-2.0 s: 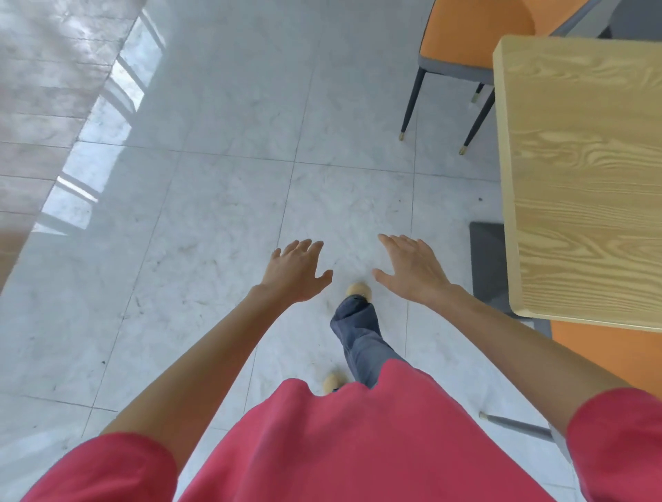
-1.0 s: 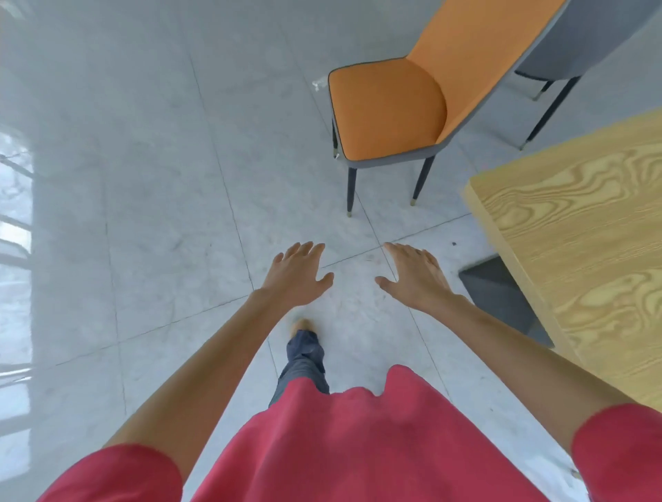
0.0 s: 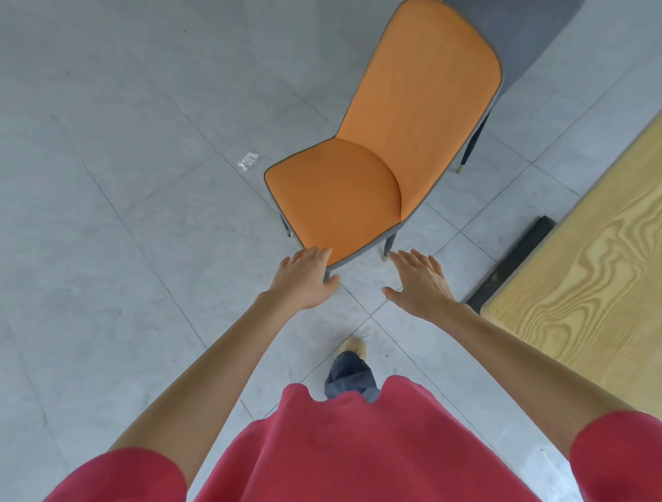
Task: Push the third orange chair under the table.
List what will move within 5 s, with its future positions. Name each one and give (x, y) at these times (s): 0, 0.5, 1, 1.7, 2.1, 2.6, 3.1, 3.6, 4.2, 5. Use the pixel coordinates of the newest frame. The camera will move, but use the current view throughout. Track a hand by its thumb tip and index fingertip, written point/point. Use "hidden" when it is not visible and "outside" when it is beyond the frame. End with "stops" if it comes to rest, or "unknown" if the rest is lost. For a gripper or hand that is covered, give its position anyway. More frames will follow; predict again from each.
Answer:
orange chair with gray back: (383, 160) (383, 160) (383, 160) (383, 160) (369, 161) (365, 162) (385, 161) (392, 175) (406, 188) (401, 209)
left hand: (338, 271)/(328, 242) (387, 185)/(379, 161) (430, 106)/(421, 83) (504, 56)/(454, 52) (503, 50)/(445, 55) (482, 59)/(435, 56) (503, 87)/(473, 82) (464, 144)/(461, 139) (409, 192)/(433, 184) (371, 225)/(391, 193)
right hand: (382, 281)/(389, 244) (426, 208)/(437, 174) (469, 128)/(484, 91) (503, 56)/(478, 28) (464, 35)/(435, 32) (456, 24)/(434, 35) (491, 52)/(473, 59) (485, 112)/(472, 111) (457, 167)/(454, 174) (438, 241)/(451, 211)

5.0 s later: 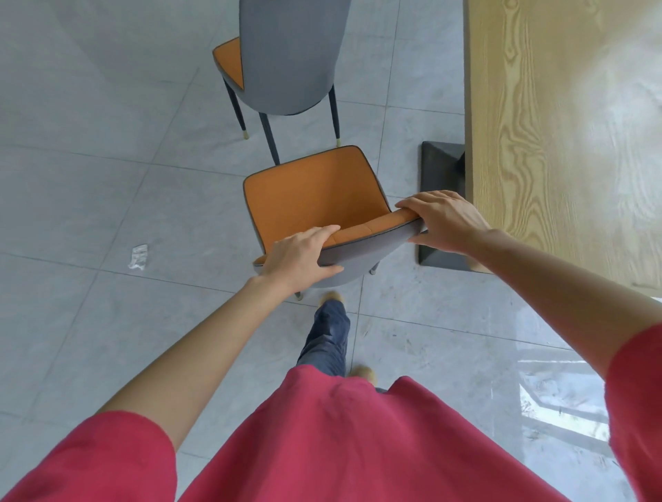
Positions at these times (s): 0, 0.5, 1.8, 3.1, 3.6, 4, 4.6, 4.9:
orange chair with gray back: (331, 215) (336, 210) (338, 146) (347, 127) (320, 137) (306, 156) (277, 171) (277, 174)
left hand: (342, 263)/(336, 221) (310, 237)/(313, 206) (271, 114)/(281, 104) (279, 84)/(305, 71) (223, 82)/(249, 81) (195, 93)/(222, 93) (148, 111)/(180, 117) (162, 104)/(180, 118)
right hand: (406, 237)/(397, 204) (387, 229)/(396, 220) (323, 136)/(329, 116) (334, 108)/(340, 90) (268, 120)/(278, 106) (221, 136)/(236, 127) (153, 136)/(184, 150) (175, 157)/(189, 169)

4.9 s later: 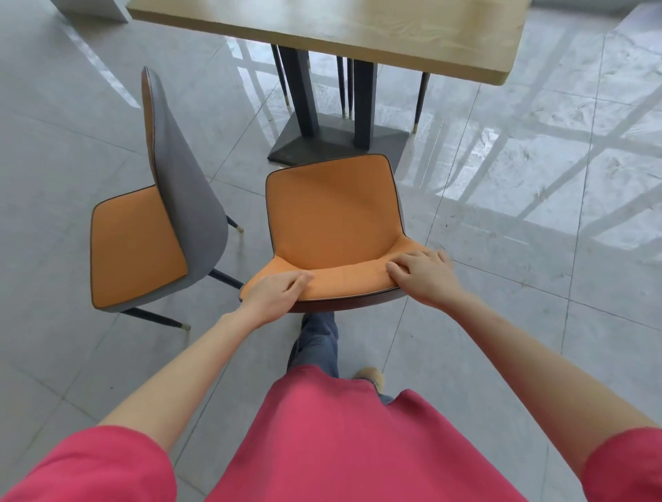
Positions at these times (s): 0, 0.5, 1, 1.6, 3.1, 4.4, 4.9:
orange chair with gray back: (336, 236) (324, 209) (313, 195) (304, 191) (333, 118) (313, 101) (301, 99)
left hand: (307, 271)/(311, 269) (266, 236)/(264, 239) (266, 228)/(262, 238) (240, 215)/(238, 221) (268, 130)/(261, 130) (280, 107)/(283, 111) (277, 128)/(297, 113)
right hand: (391, 259)/(387, 265) (390, 216)/(394, 221) (403, 198)/(413, 206) (379, 219)/(384, 225) (390, 153)/(393, 163) (346, 109)/(365, 108) (308, 139)/(308, 115)

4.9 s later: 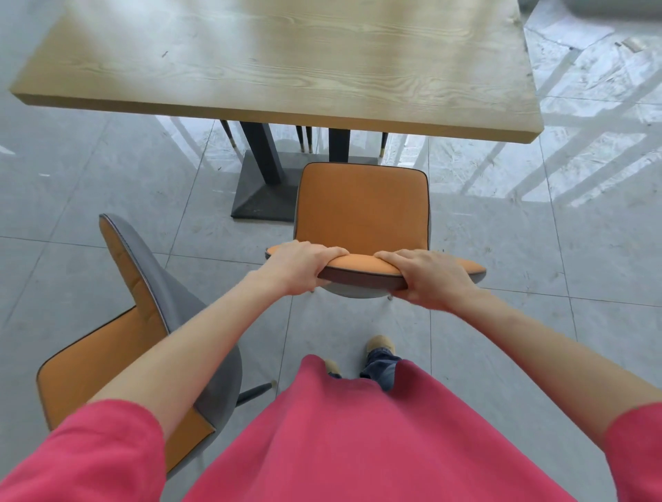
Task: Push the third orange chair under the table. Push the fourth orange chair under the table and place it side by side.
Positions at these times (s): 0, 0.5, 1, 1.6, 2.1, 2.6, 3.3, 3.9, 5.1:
orange chair with gray back: (362, 233) (355, 236) (344, 239) (348, 227) (347, 230) (348, 229) (343, 233) stops
orange chair with gray back: (145, 342) (145, 342) (145, 342) (145, 342) (145, 342) (145, 342) (145, 342) (150, 358) (161, 342)
left hand: (335, 272)/(352, 244) (316, 284)/(336, 262) (299, 284)/(319, 261) (311, 264)/(330, 241) (308, 271)/(328, 246) (311, 277)/(325, 243) (216, 255)/(198, 219) (186, 289)/(110, 283) (178, 297)/(130, 291)
right hand: (385, 284)/(371, 247) (368, 290)/(353, 268) (354, 293)/(340, 264) (371, 270)/(355, 241) (365, 274)/(352, 246) (361, 279)/(351, 242) (286, 278)/(276, 230) (204, 271)/(147, 245) (150, 264)/(133, 273)

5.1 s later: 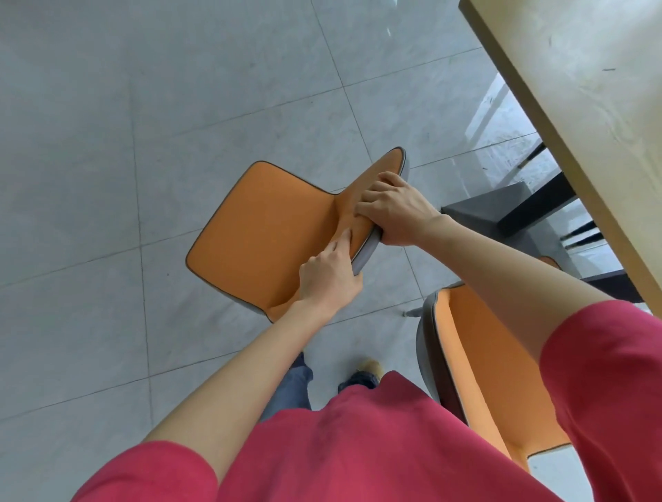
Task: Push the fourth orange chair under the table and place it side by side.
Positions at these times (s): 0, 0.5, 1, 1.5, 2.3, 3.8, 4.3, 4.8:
orange chair with gray back: (310, 236) (264, 244) (223, 229) (231, 191) (292, 172) (322, 117) (294, 134) (315, 144)
left hand: (358, 264)/(345, 222) (343, 283)/(344, 239) (282, 289)/(307, 270) (242, 227)/(274, 221) (259, 209)/(293, 195) (289, 144)/(318, 143) (260, 164)/(298, 160) (296, 115)/(300, 117)
right hand: (375, 224)/(360, 214) (360, 232)/(348, 225) (330, 259)/(324, 247) (275, 242)/(288, 243) (317, 245)/(326, 224) (326, 180)/(339, 168) (286, 200)/(312, 189) (342, 226)/(356, 247)

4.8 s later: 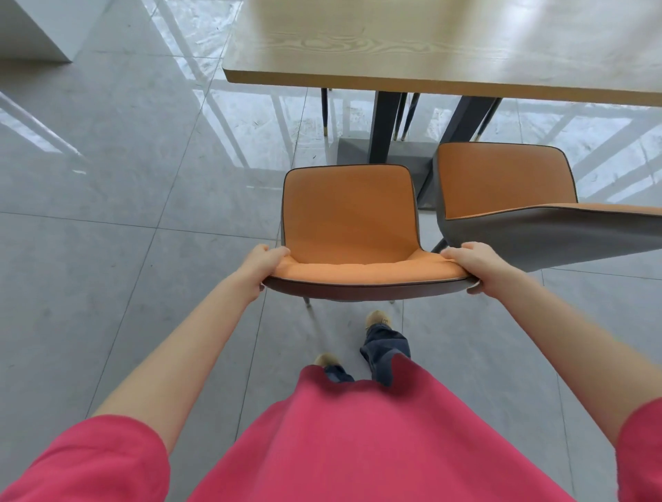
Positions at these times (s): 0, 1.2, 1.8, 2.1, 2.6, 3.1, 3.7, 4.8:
orange chair with gray back: (354, 238) (379, 217) (380, 179) (376, 179) (381, 183) (381, 187) (414, 188) (433, 197)
left hand: (287, 249)/(279, 250) (310, 239)/(313, 239) (306, 197)/(312, 196) (301, 194)/(307, 194) (311, 202)/(316, 205) (326, 189)/(322, 187) (467, 225)/(453, 192) (471, 225)/(479, 214)
right hand: (440, 252)/(450, 253) (476, 251)/(474, 251) (461, 213)/(462, 213) (455, 215)/(456, 214) (465, 210)/(466, 215) (498, 199)/(497, 200) (562, 225)/(567, 191) (570, 227)/(553, 221)

